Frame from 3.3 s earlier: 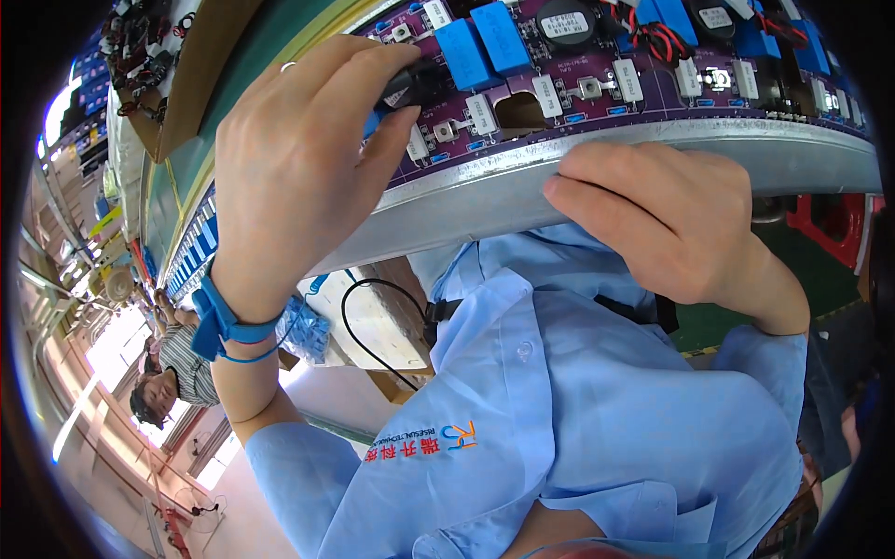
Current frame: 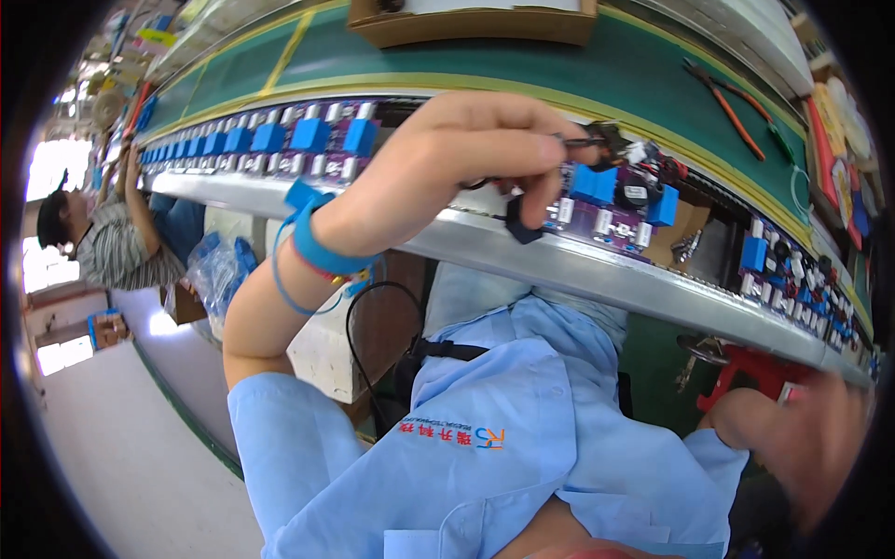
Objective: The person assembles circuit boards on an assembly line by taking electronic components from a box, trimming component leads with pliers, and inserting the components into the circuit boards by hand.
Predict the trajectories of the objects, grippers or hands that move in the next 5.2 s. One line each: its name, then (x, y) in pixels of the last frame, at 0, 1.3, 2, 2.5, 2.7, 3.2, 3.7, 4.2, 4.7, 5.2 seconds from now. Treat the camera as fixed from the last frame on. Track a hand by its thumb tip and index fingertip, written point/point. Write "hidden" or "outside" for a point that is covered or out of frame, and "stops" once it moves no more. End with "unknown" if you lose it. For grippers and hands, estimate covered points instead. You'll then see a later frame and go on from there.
purple circuit board with blue capacitors: (594, 203) (594, 203) (594, 203) (594, 203) (594, 203) (594, 203) (594, 203) (594, 203) (703, 238) (769, 258)
black round component with red-black wires: (594, 147) (599, 230) (687, 221) (544, 158) (534, 158) (537, 166) (548, 176) (618, 186) (684, 212) hidden
left hand: (553, 137)/(583, 151) (562, 252)/(568, 239) (634, 231)/(664, 170) (521, 171)/(554, 144) (513, 168)/(546, 143) (513, 168)/(553, 151) (528, 179)/(560, 158) (596, 194)/(628, 167) (666, 227)/(702, 196) (571, 194)/(589, 150)
right hand: (842, 409)/(855, 367) (644, 289)/(659, 245) (679, 242)/(687, 169) (686, 163)/(701, 145) (679, 177)/(695, 164) (682, 180)/(693, 172) (667, 192)/(675, 192) (699, 267)/(699, 254) (601, 258)/(606, 247) (715, 270)/(709, 245)

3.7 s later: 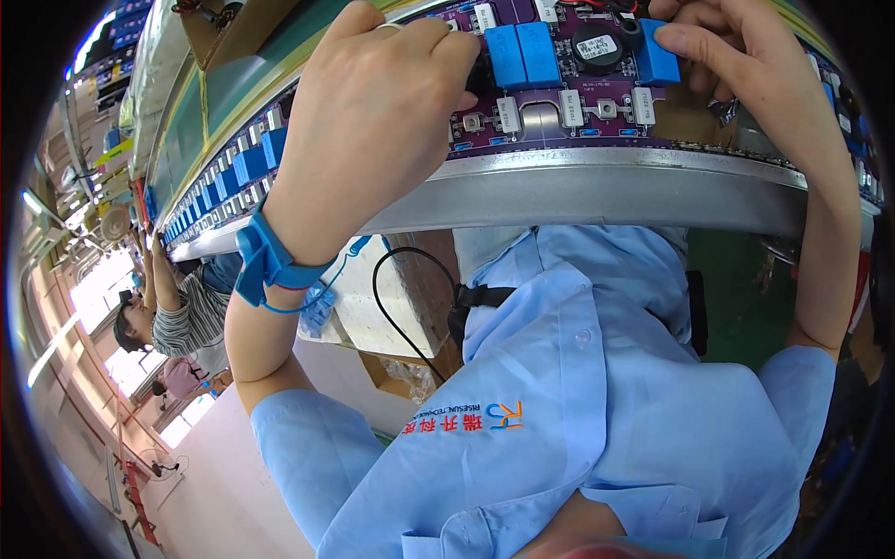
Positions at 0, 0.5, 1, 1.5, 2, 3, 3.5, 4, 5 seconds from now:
purple circuit board with blue capacitors: (529, 78) (529, 78) (736, 87) (843, 118) hidden hidden hidden hidden hidden
purple circuit board with blue capacitors: (253, 165) (253, 165) (253, 165) (253, 165) (253, 165) (361, 96) (570, 62) (584, 58) (584, 58)
purple circuit board with blue capacitors: (212, 194) (212, 194) (212, 194) (212, 194) (216, 197) (265, 153) (324, 126) (313, 128) (313, 128)
black round component with red-black wires: (474, 77) (581, 46) (701, 55) hidden hidden hidden hidden hidden hidden
left hand: (453, 92)/(476, 47) (558, 69)/(580, 13) (682, 84)/(717, 23) (495, 93)/(484, 20) (223, 226)/(208, 225) (248, 203)/(227, 192) (323, 188)/(277, 157) (331, 196)/(281, 160) (535, 80)/(557, 8)
right hand: (661, 30)/(675, 27) (751, 148)/(743, 127) (605, 152)/(609, 134) (776, 132)/(758, 95) unknown

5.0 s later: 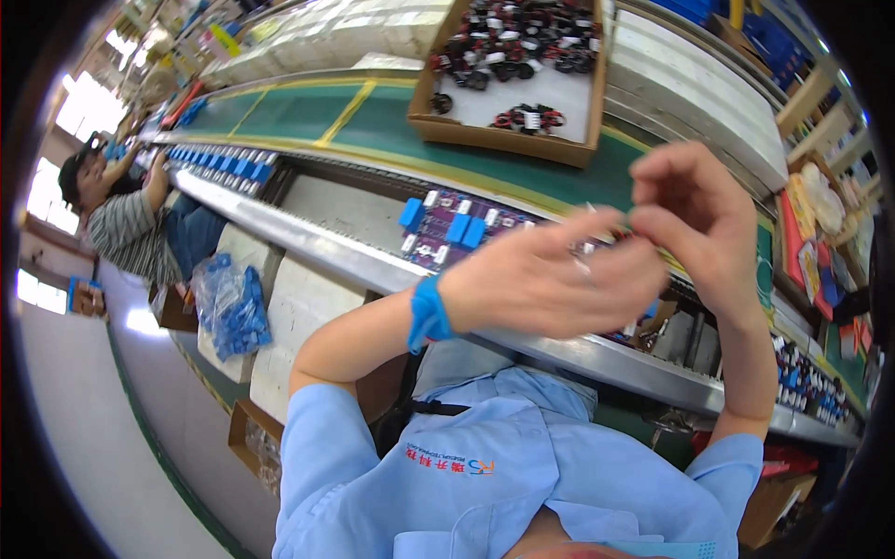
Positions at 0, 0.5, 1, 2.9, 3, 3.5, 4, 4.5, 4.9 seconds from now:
black round component with red-black wires: (615, 238) (650, 258) (680, 282) (627, 291) (626, 292) (621, 295) (634, 297) stops
left hand: (608, 289)/(629, 276) (616, 246)/(604, 237) (679, 279)/(659, 295) (607, 293)/(634, 282) (607, 292)/(634, 282) (600, 292)/(629, 283) (618, 299)/(645, 292) (605, 212)/(622, 198) (520, 131)/(496, 113)
right hand: (636, 215)/(636, 171) (661, 265)/(640, 237) (685, 285)/(689, 257) (652, 302)/(658, 304) (650, 301)/(657, 304) (659, 302)/(667, 308) (664, 312)/(666, 305) (657, 301)/(668, 300) (665, 289)/(669, 281)

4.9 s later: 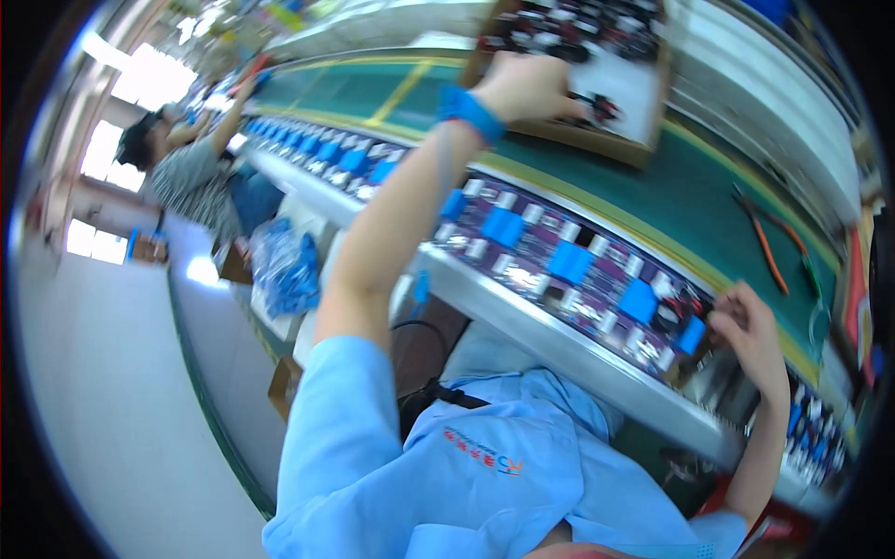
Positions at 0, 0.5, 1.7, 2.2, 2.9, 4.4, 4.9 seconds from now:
purple circuit board with blue capacitors: (636, 305) (636, 305) (636, 305) (636, 305) (636, 305) (634, 301) (699, 347)
black round component with red-black wires: hidden (566, 36) (726, 276) (740, 263) (612, 284) (607, 280) (679, 323)
left hand: (577, 118)/(554, 98) (561, 26)/(573, 17) (716, 320)/(698, 288) (702, 275)/(705, 258) (590, 277)/(625, 265) (592, 286)/(628, 274) (687, 242)/(712, 213)
right hand: (714, 319)/(721, 310) (752, 285)/(755, 279) (730, 298)/(730, 258) (747, 285)/(757, 254) (695, 317)/(710, 291) (698, 326)/(702, 318) (785, 290)/(783, 293)

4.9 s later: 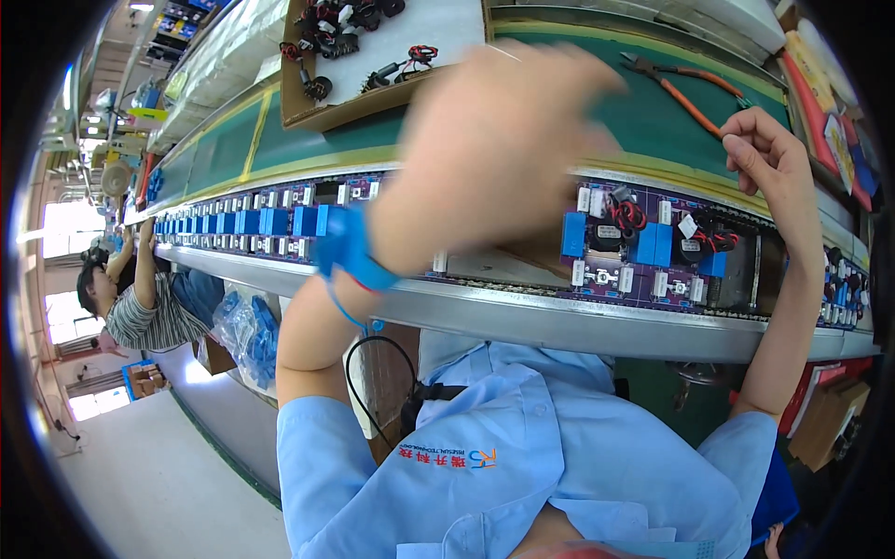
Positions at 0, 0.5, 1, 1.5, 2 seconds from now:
black round component with red-black wires: hidden (340, 63) (502, 180) (454, 181) (396, 199)
left hand: (567, 138)/(581, 90) (363, 35)/(339, 71) (471, 183)/(468, 149) (444, 214)/(409, 148) (383, 215)/(396, 175)
right hand: (725, 136)/(724, 140) (709, 141)/(707, 136) (590, 211)/(551, 135) (478, 204)/(470, 144) (551, 280)/(516, 235)

